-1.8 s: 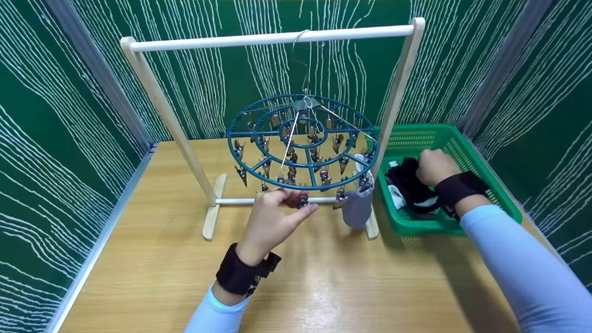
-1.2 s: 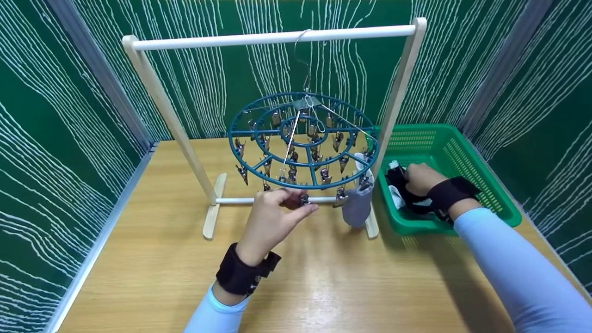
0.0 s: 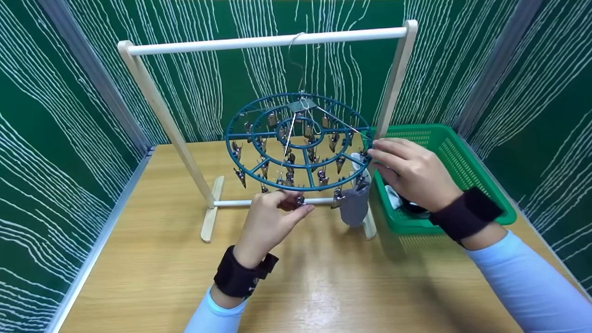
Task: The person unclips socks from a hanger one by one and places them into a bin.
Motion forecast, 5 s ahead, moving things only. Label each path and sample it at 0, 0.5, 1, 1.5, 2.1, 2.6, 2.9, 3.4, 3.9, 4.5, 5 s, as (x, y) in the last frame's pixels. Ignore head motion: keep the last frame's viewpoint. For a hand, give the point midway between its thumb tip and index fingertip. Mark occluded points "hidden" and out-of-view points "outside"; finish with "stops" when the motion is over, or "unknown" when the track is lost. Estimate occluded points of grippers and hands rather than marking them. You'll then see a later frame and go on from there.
left hand: (321, 200) (316, 198) (297, 197) (310, 186) (296, 181) (275, 173) (268, 169) (284, 183) (319, 199) stops
right hand: (382, 158) (373, 164) (372, 167) (364, 171) (348, 180) (358, 170) (359, 172) (356, 173) (356, 174) (359, 174) (363, 212)

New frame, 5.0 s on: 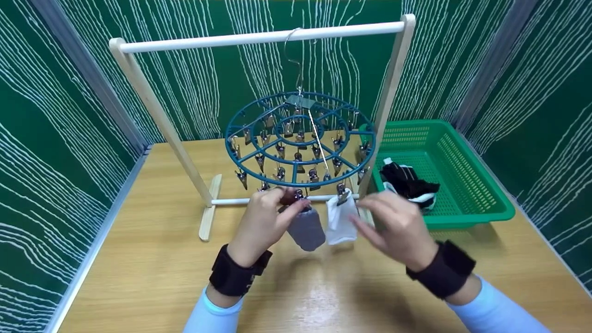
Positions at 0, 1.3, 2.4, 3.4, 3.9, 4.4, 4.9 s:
gray sock: (307, 229) (310, 234) (327, 247) (380, 192) (400, 164) (405, 153) (408, 172)
right hand: (362, 209) (324, 230) (339, 247) (397, 188) (421, 156) (426, 140) (416, 155)

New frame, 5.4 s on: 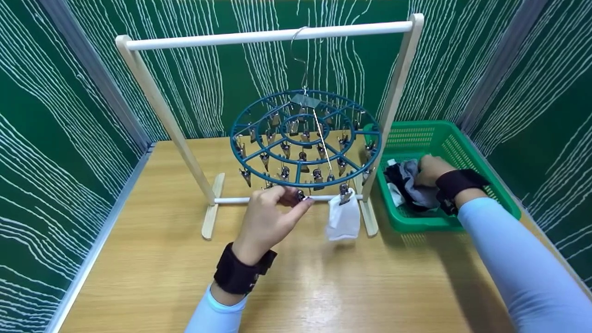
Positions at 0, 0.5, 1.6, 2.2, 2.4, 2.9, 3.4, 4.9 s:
left hand: (319, 199) (319, 198) (319, 199) (315, 197) (313, 196) (301, 193) (301, 180) (317, 194)
right hand: (431, 178) (429, 167) (401, 145) (381, 158) (379, 162) (377, 164) (366, 174) (364, 170)

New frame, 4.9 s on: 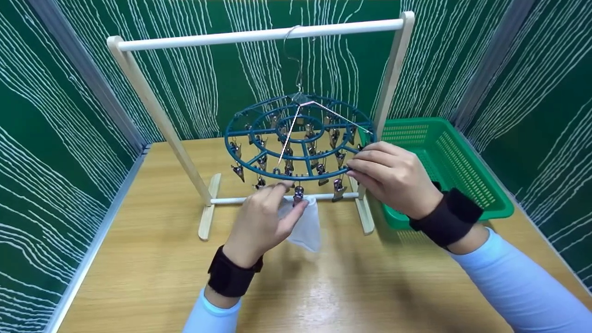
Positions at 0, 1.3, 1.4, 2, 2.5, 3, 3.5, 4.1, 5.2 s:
white sock: (305, 226) (305, 226) (305, 226) (305, 226) (302, 230) (304, 229) (305, 233) (335, 237) (401, 182)
left hand: (313, 192) (315, 202) (315, 202) (317, 203) (317, 204) (314, 205) (311, 204) (312, 203) (315, 199)
right hand: (359, 167) (366, 199) (361, 210) (328, 222) (313, 216) (316, 220) (322, 229) (347, 218) (420, 162)

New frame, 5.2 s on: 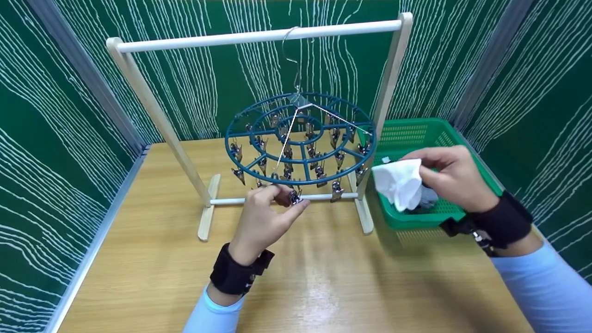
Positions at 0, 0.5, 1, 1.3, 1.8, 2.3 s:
white sock: (400, 182) (417, 159) (418, 155) (411, 161) (401, 171) hidden
right hand: (419, 162) (434, 139) (439, 142) (437, 151) (418, 181) unknown

